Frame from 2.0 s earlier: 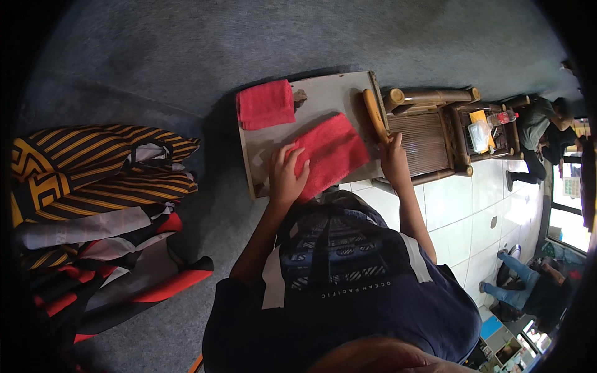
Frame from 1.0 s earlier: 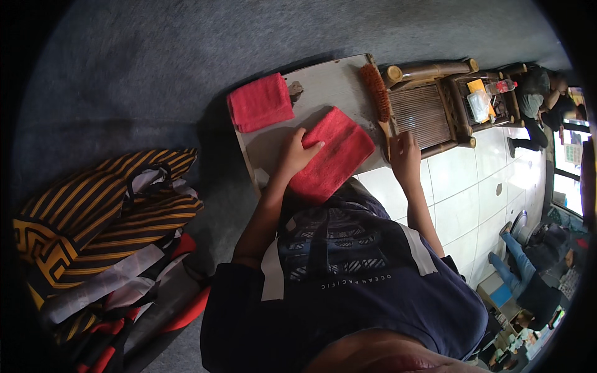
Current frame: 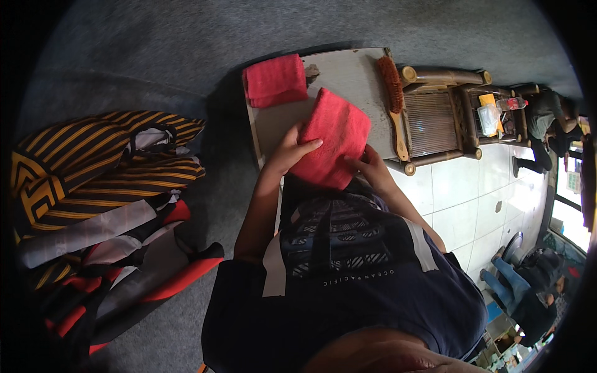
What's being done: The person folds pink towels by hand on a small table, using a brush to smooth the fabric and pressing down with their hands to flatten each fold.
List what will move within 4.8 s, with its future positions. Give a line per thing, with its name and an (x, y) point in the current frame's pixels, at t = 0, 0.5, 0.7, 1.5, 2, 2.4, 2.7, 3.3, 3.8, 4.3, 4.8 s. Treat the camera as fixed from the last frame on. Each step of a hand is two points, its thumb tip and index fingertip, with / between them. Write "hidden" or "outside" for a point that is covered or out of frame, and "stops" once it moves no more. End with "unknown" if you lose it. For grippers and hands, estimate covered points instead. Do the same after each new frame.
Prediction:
folded pink towel: (331, 139) (326, 135) (325, 128) (331, 151) (330, 151) (322, 137) (319, 131) (324, 127) (322, 129) (323, 132) (315, 130)
left hand: (320, 139)/(316, 122) (314, 131)/(311, 119) (313, 123)/(310, 111) (320, 168)/(317, 152) (319, 186)/(322, 170) (302, 138)/(302, 142) (298, 124)/(289, 120) (321, 130)/(317, 110) (313, 125)/(300, 108) (310, 142)/(298, 136) (293, 132)/(293, 118)
right hand: (347, 156)/(348, 148) (343, 137)/(347, 129) (344, 125)/(347, 119) (357, 168)/(353, 151) (354, 173)/(351, 154) (337, 129)/(346, 117) (338, 110)/(349, 96) (329, 123)/(324, 105) (327, 122)/(329, 104) (340, 135)/(352, 119) (353, 127)/(341, 129)

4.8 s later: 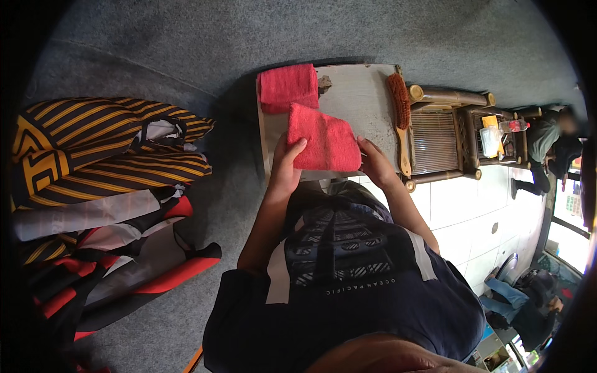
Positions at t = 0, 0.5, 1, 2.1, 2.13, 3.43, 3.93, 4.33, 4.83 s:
folded pink towel: (323, 140) (359, 126) (320, 148) (318, 155) (318, 153) (329, 155) (333, 155) (302, 108) (288, 86)
left hand: (302, 140)/(303, 126) (311, 137)/(312, 128) (301, 139)/(323, 132) (308, 151)/(322, 140) (311, 152)/(322, 140) (318, 149)/(312, 131) (322, 164)/(320, 132) (289, 117)/(285, 103) (277, 87)/(270, 85)
right hand: (360, 139)/(348, 141) (363, 148)/(369, 124) (328, 185)/(334, 141) (324, 173)/(318, 147) (326, 171)/(319, 146) (344, 136)/(342, 126) (328, 146)/(326, 137) (345, 98)/(331, 98) (308, 84)/(320, 80)

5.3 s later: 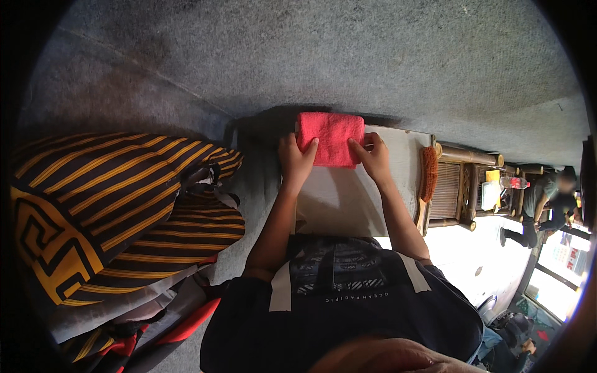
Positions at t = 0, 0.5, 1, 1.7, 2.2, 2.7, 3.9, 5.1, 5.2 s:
folded pink towel: (331, 139) (339, 159) (342, 203) stops
folded pink towel: (327, 136) (327, 136) (327, 136) (328, 141) (329, 155) (328, 141) (391, 230) (400, 221) (399, 224)
left hand: (315, 141)/(299, 137) (326, 162)/(315, 146) (309, 173)/(309, 153) (309, 151)/(318, 135) (309, 179)/(322, 165) (313, 151)/(320, 138) (381, 232)/(397, 211) (393, 225)/(399, 200) (395, 224)/(397, 197)
right hand: (349, 142)/(362, 139) (356, 159)/(365, 151) (366, 180)/(374, 165) (356, 152)/(346, 140) (354, 180)/(346, 165) (353, 163)/(346, 143) (380, 256)/(415, 209) (393, 242)/(397, 216) (409, 239)/(399, 221)

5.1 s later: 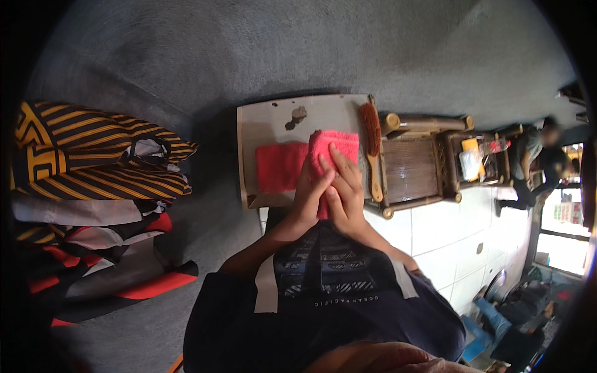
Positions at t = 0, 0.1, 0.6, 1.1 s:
folded pink towel: (332, 166) (332, 170) (308, 175) (281, 138)
left hand: (325, 172)/(330, 148) (327, 170)/(328, 147) (289, 168)/(294, 143) (274, 160)/(273, 139)
right hand: (328, 188)/(324, 159) (345, 183)/(331, 167) (315, 183)/(312, 161) (291, 161)/(292, 131)

